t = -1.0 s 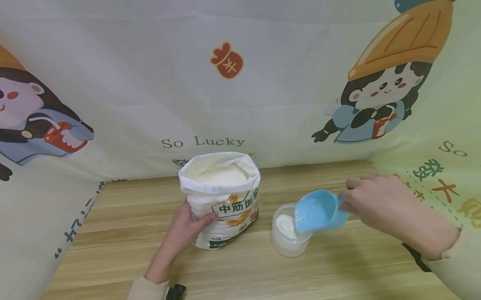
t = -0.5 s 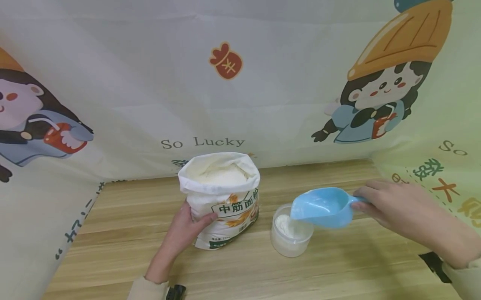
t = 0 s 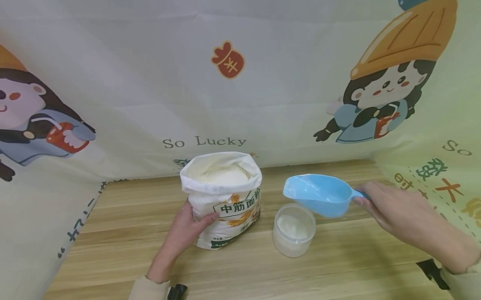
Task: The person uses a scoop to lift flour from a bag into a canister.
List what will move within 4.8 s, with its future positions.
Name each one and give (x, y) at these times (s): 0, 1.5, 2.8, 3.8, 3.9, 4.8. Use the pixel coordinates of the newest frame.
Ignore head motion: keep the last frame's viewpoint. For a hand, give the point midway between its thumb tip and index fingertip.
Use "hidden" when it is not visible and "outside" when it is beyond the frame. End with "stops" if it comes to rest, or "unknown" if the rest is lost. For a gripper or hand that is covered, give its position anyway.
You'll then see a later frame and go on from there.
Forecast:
light blue plastic scoop: (324, 195) (257, 161) (245, 174) (236, 177) (235, 178) (229, 173)
right hand: (341, 195) (280, 162) (255, 168) (252, 169) (250, 170) (235, 175)

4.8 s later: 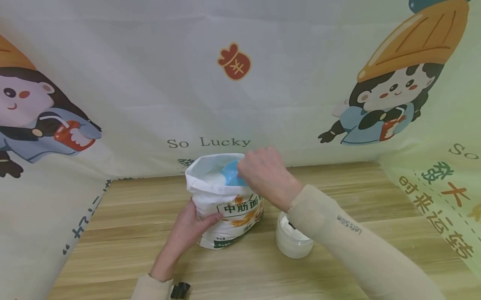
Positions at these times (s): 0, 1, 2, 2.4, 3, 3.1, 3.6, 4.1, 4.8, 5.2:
light blue plastic scoop: (234, 173) (234, 174) (237, 172) (239, 172) (241, 169) (241, 169) (244, 165) (250, 163) (265, 166) (278, 168)
right hand: (240, 175) (237, 177) (246, 173) (249, 171) (253, 169) (254, 168) (258, 165) (266, 164) (281, 171) (294, 174)

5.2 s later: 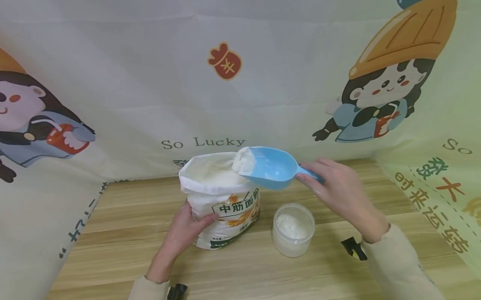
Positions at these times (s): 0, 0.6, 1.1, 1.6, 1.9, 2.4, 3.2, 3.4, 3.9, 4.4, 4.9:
light blue plastic scoop: (272, 167) (288, 171) (305, 179) (319, 194) (326, 201) (333, 208) (333, 216) (333, 216) (331, 216) (329, 216) (327, 214)
right hand: (288, 173) (304, 177) (317, 185) (331, 198) (338, 203) (344, 208) (344, 213) (343, 212) (342, 211) (337, 208) (335, 208)

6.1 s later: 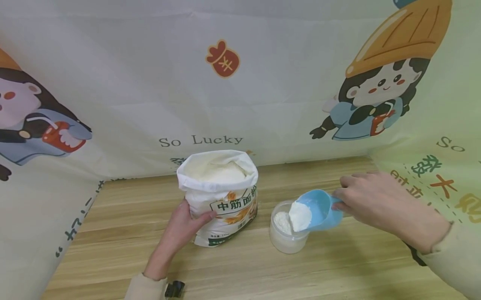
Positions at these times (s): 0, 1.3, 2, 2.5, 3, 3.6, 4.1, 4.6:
light blue plastic scoop: (319, 210) (312, 208) (315, 205) (319, 202) (315, 186) (302, 173) (285, 167) (264, 163)
right hand: (323, 203) (318, 199) (323, 199) (334, 196) (331, 187) (320, 181) (307, 171) (283, 159)

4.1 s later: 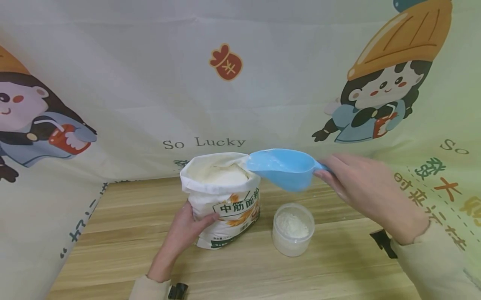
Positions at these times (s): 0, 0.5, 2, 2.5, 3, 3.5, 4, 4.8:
light blue plastic scoop: (287, 168) (266, 165) (250, 170) (248, 172) (240, 176) (236, 177) (232, 178) (229, 178)
right hand: (309, 172) (285, 160) (262, 158) (259, 161) (251, 163) (244, 170) (238, 174) (233, 175)

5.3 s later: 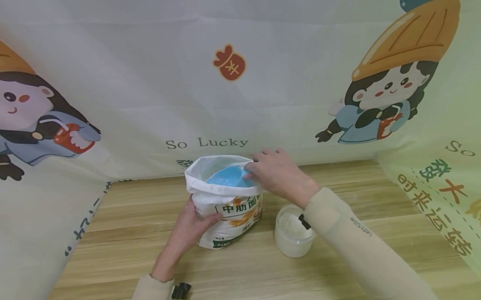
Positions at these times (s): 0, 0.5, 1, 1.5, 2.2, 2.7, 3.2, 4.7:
light blue plastic scoop: (232, 177) (234, 173) (238, 170) (242, 169) (252, 166) (259, 165) (272, 162) (315, 179)
right hand: (239, 174) (246, 168) (251, 163) (259, 163) (270, 163) (276, 164) (290, 164) (328, 179)

